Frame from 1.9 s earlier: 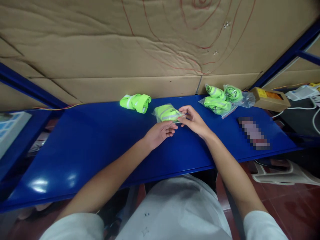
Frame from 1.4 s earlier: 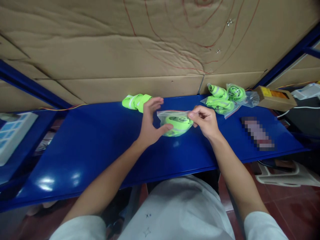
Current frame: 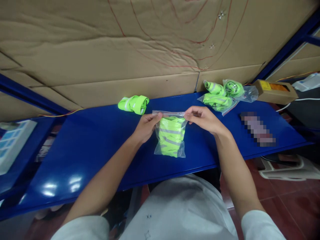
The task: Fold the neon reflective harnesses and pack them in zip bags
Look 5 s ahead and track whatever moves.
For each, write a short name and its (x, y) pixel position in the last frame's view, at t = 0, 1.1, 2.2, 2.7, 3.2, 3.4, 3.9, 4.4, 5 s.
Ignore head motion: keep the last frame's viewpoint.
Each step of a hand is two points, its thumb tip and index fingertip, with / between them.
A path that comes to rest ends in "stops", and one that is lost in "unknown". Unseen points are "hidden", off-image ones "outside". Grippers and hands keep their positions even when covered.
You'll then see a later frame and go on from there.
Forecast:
zip bag with folded neon harness: (171, 135) (168, 139) (170, 139) (170, 139) (171, 142) (171, 141) (171, 138) (173, 144) (171, 145)
left hand: (163, 114)/(166, 117) (168, 119)/(168, 118) (168, 119)/(169, 118) (168, 119)/(170, 118) (171, 122)/(173, 120) (171, 121)/(172, 120) (168, 118)/(171, 117) (170, 120)/(174, 121) (170, 121)/(173, 124)
right hand: (183, 116)/(185, 118) (175, 120)/(180, 122) (178, 119)/(179, 120) (177, 119)/(179, 122) (175, 122)/(177, 123) (175, 121)/(176, 122) (176, 119)/(176, 121) (173, 121)/(175, 122) (171, 123)/(175, 124)

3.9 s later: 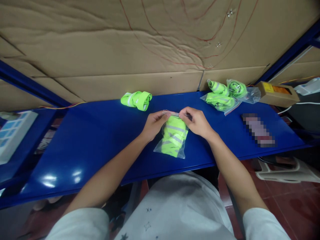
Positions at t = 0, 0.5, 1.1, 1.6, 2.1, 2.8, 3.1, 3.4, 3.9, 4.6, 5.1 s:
zip bag with folded neon harness: (173, 135) (175, 141) (173, 142) (171, 142) (171, 141) (169, 133) (173, 124) (182, 116) (213, 96) (207, 102) (207, 102)
left hand: (172, 115)/(175, 114) (173, 117)/(177, 119) (173, 117)/(176, 121) (174, 119)/(175, 121) (175, 118)/(175, 120) (166, 110)/(167, 112) (167, 110)/(169, 109) (176, 121)/(171, 107) (177, 125)/(175, 112) (179, 131)/(181, 127) (178, 130)/(181, 126)
right hand: (180, 116)/(179, 118) (177, 118)/(178, 119) (175, 120)/(178, 121) (176, 121)/(177, 123) (177, 121)/(178, 122) (181, 116)/(182, 119) (187, 108)/(185, 111) (198, 99)/(195, 102) (243, 90)/(241, 86) (186, 118)/(188, 114) (232, 85)/(226, 84)

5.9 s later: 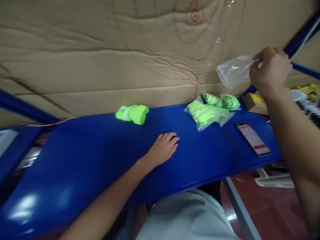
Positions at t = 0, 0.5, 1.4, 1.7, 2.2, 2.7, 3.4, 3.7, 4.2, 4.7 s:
neon reflective harness with black buckle: (133, 114) (133, 114) (137, 127) (151, 125) (167, 137) (160, 144) (160, 137) (156, 133) (152, 133) (157, 132)
empty clear zip bag: (235, 71) (183, 106) (181, 130) stops
left hand: (176, 144)/(179, 140) (155, 125)/(152, 115) (146, 128)/(138, 115) (152, 132)/(149, 121) (151, 134)/(156, 124) (155, 144)/(154, 123) (151, 141)/(152, 131) (146, 132)/(149, 129) (136, 119)/(143, 126) (151, 137)/(150, 126)
right hand: (255, 53)/(258, 61) (185, 121)/(179, 107) (181, 122)/(175, 114) (174, 132)/(168, 126) (168, 139)/(168, 116) (173, 134)/(167, 125) (168, 143)/(164, 139) (169, 140)/(163, 131) (160, 157)/(153, 148) (171, 135)/(169, 134)

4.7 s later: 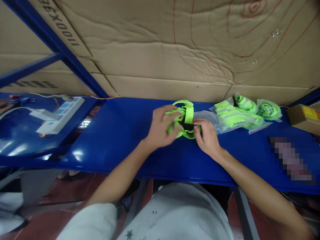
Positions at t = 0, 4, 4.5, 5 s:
neon reflective harness with black buckle: (183, 120) hidden hidden (195, 140)

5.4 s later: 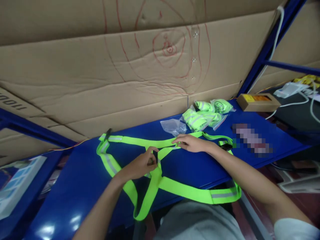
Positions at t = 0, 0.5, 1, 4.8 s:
neon reflective harness with black buckle: (159, 163) (158, 163) (162, 168) (163, 206)
left hand: (157, 165)/(159, 153) (154, 167)/(154, 168) (150, 148)/(150, 147) (110, 152)/(108, 134)
right hand: (177, 148)/(172, 147) (182, 143)/(175, 141) (180, 146)/(177, 141) (213, 133)/(210, 134)

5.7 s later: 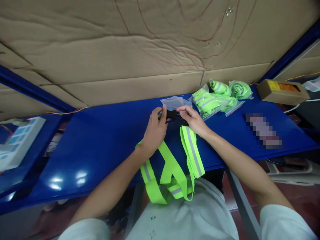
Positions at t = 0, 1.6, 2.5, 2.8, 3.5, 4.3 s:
neon reflective harness with black buckle: (173, 160) (196, 137) (154, 145) (142, 138) (181, 132) (189, 130)
left hand: (167, 121)/(166, 105) (194, 118)/(199, 82) (131, 114)/(136, 114) (101, 107)/(114, 105) (145, 129)/(147, 121) (137, 122)/(137, 125)
right hand: (179, 110)/(176, 111) (199, 108)/(177, 127) (174, 153)/(151, 158) (185, 175)/(153, 182) (212, 145)/(207, 134) (151, 128)/(154, 120)

